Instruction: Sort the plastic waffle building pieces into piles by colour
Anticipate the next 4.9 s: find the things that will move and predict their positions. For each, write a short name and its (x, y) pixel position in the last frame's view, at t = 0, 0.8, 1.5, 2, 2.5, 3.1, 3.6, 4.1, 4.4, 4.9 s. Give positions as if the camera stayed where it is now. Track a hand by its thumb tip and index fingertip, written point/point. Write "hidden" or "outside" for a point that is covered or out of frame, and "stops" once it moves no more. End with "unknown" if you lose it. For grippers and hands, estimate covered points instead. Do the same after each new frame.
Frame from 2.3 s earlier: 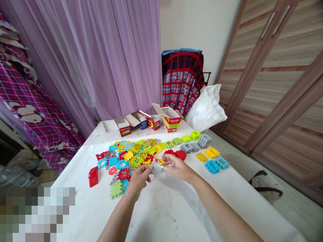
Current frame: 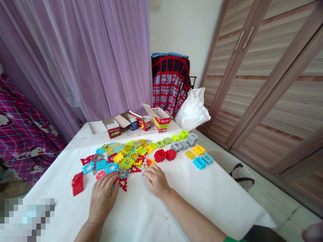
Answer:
left hand: (119, 181)/(120, 176) (106, 178)/(106, 173) stops
right hand: (148, 176)/(141, 175) (149, 177)/(142, 176) (150, 178)/(143, 179) (149, 179)/(143, 180) (149, 179)/(143, 181) (149, 179)/(143, 181) (148, 180)/(142, 182) (166, 129)/(163, 128) (163, 127)/(161, 125) (159, 132)/(156, 131)

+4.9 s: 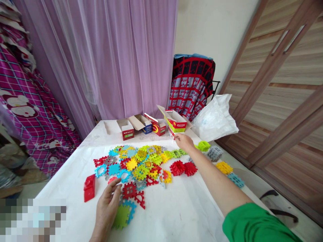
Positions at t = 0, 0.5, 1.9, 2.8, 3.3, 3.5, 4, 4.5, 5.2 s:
lime green waffle piece: hidden hidden (144, 191) (144, 191) (150, 188) (146, 196) (146, 193) (146, 198) (144, 195)
left hand: (121, 186)/(120, 181) (119, 187)/(119, 182) (130, 213)/(122, 189) (135, 198)/(135, 188) (136, 199)/(137, 187) (136, 198)/(139, 192) (139, 200)/(140, 198) (141, 201)/(140, 195) (138, 201)/(137, 203)
right hand: (177, 140)/(174, 138) (153, 180)/(148, 181) (155, 199)/(154, 206) (153, 194)/(148, 186) (157, 189)/(156, 198) (153, 194)/(152, 203) (153, 192)/(149, 188) (153, 197)/(148, 189) (147, 202)/(146, 185)

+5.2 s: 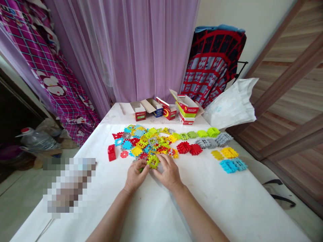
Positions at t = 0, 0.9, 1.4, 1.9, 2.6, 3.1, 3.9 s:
lime green waffle piece: (153, 161) (199, 133) (185, 134) (184, 135) hidden hidden (182, 129)
left hand: (148, 165)/(148, 167) (144, 163)/(146, 165) (142, 158)/(143, 161) stops
right hand: (155, 167)/(155, 155) (199, 139)/(197, 128) (190, 138)/(184, 131) (189, 140)/(182, 132) (175, 133)/(174, 134) (170, 133)/(168, 134) (184, 125)/(182, 127)

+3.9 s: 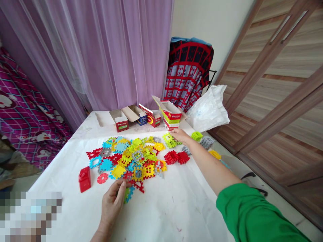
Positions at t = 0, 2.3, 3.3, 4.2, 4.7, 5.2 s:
lime green waffle piece: (168, 138) (196, 134) stops
yellow open-frame waffle piece: (138, 174) (138, 174) (139, 176) (136, 185) (139, 187) (139, 187)
left hand: (126, 183)/(127, 184) (126, 184)/(124, 185) (122, 183)/(124, 184) (129, 187)/(129, 185) (132, 190)/(132, 191) (133, 191)/(133, 186)
right hand: (170, 133)/(168, 135) (202, 136)/(194, 128) (140, 182)/(139, 175) (141, 180)/(139, 182) (143, 180)/(141, 178) (142, 180)/(139, 181)

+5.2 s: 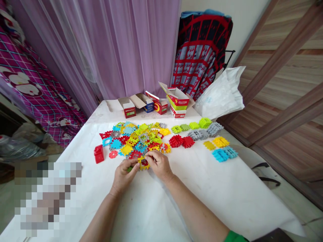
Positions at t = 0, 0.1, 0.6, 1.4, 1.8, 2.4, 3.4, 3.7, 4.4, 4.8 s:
yellow open-frame waffle piece: (144, 163) (143, 163) (143, 162) (203, 151) (203, 148) (200, 148) stops
left hand: (138, 165)/(139, 162) (138, 165)/(138, 164) (136, 162)/(137, 164) (136, 162)/(136, 163) (137, 161)/(136, 163) (135, 160)/(135, 162) (136, 160)/(136, 156) (142, 164)/(142, 156) (141, 165)/(142, 158) (139, 155)/(140, 151)
right hand: (146, 156)/(144, 157) (145, 159)/(142, 155) (143, 168)/(141, 154) (205, 157)/(200, 146) (205, 153)/(199, 143) (192, 155)/(187, 156) (160, 163)/(155, 163) stops

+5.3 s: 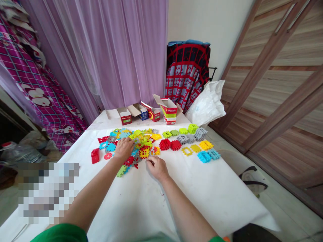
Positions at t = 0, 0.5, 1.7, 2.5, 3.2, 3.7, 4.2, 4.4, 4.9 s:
grey lattice waffle piece: hidden (134, 155) (146, 161) (191, 135) (185, 137) (182, 138) stops
left hand: (133, 145)/(134, 145) (135, 152)/(135, 151) (142, 160)/(141, 163) (135, 160)/(138, 162) (134, 161)/(136, 163) (127, 158)/(129, 160) (115, 152)/(119, 155) (114, 152)/(119, 156) (117, 153)/(121, 157)
right hand: (150, 162)/(145, 162) (150, 161)/(148, 154) (146, 166)/(146, 153) (189, 141)/(185, 131) (187, 141)/(182, 133) (169, 150)/(165, 150) (135, 168)/(131, 170) (136, 171)/(132, 173) (142, 163)/(138, 164)

